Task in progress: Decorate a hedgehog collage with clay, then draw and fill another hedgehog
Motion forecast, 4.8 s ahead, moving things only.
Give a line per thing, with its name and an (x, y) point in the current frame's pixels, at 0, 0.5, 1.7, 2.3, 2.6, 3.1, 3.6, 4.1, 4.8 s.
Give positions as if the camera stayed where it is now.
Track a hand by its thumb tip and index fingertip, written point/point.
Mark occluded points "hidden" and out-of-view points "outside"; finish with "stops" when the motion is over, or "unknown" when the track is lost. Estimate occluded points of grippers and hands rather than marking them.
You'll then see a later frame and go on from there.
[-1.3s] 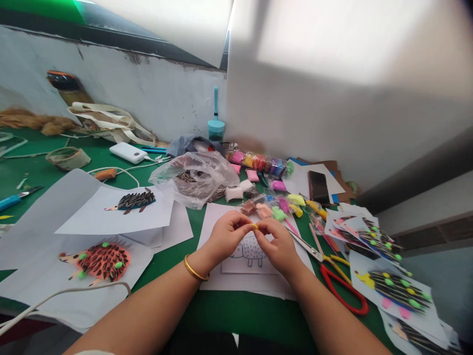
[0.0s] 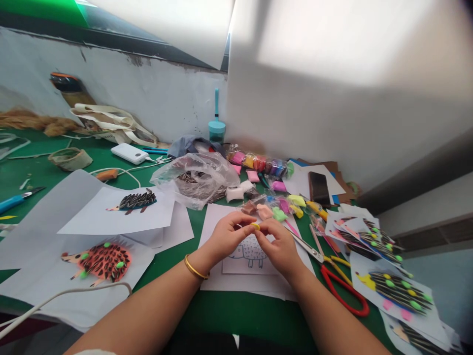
left hand: (256, 228)/(257, 224) (255, 226)/(256, 221) (255, 228)/(258, 223) (256, 227)/(253, 223) (257, 230)/(252, 214) (257, 229)/(252, 216) (258, 229)/(253, 217) (259, 229)/(255, 218) (257, 228)/(251, 217)
right hand: (256, 231)/(256, 236) (254, 232)/(257, 241) (257, 231)/(258, 238) (256, 232)/(255, 224) (252, 235)/(249, 224) (251, 235)/(247, 226) (251, 235)/(247, 228) (251, 236)/(246, 228) (255, 232)/(253, 226)

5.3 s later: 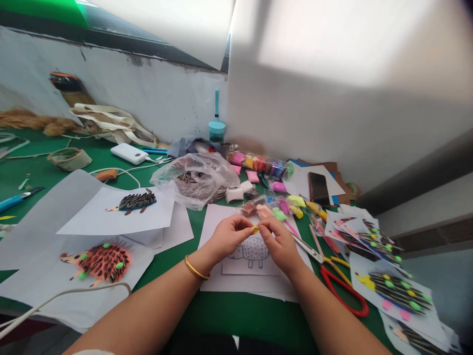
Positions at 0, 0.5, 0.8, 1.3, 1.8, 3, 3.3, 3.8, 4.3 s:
yellow clay piece: (256, 228) (255, 228) (256, 228) (258, 226) (253, 234) (241, 251) stops
left hand: (258, 230)/(254, 231) (259, 231)/(253, 232) (254, 225)/(251, 224) (234, 265)/(242, 244) (245, 256)/(246, 237) (238, 255)/(234, 255) (237, 255)/(237, 250) (237, 256)/(238, 250) (238, 255)/(239, 244)
right hand: (259, 228)/(257, 232) (260, 226)/(256, 229) (261, 223)/(260, 227) (261, 221)/(259, 227) (255, 230)/(256, 228) (245, 246)/(241, 248) (246, 244)/(240, 246) (255, 242)/(246, 239) (252, 258)/(240, 249)

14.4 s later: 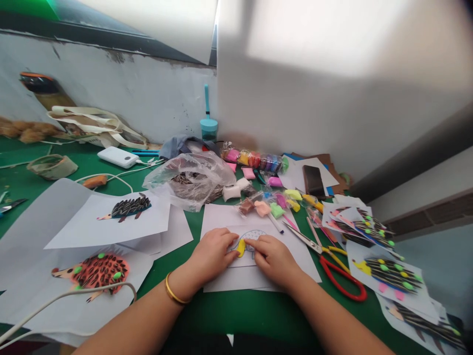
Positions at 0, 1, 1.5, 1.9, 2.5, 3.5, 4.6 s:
left hand: (239, 252)/(240, 242) (238, 253)/(239, 243) (234, 249)/(240, 240) (232, 244)/(240, 238) stops

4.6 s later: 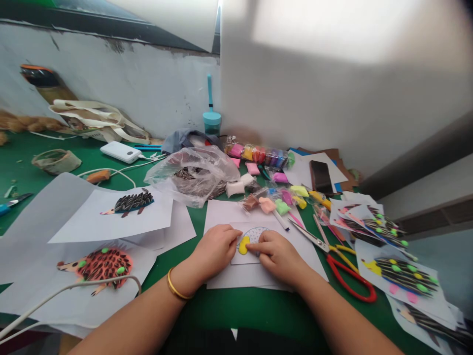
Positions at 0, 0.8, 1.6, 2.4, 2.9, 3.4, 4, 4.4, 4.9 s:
right hand: (262, 251)/(246, 247) (263, 250)/(246, 245) (261, 248)/(246, 239) (254, 254)/(242, 245) (247, 253)/(241, 249) (248, 252)/(238, 246) (249, 251)/(237, 247) (251, 250)/(239, 244) (250, 256)/(235, 250)

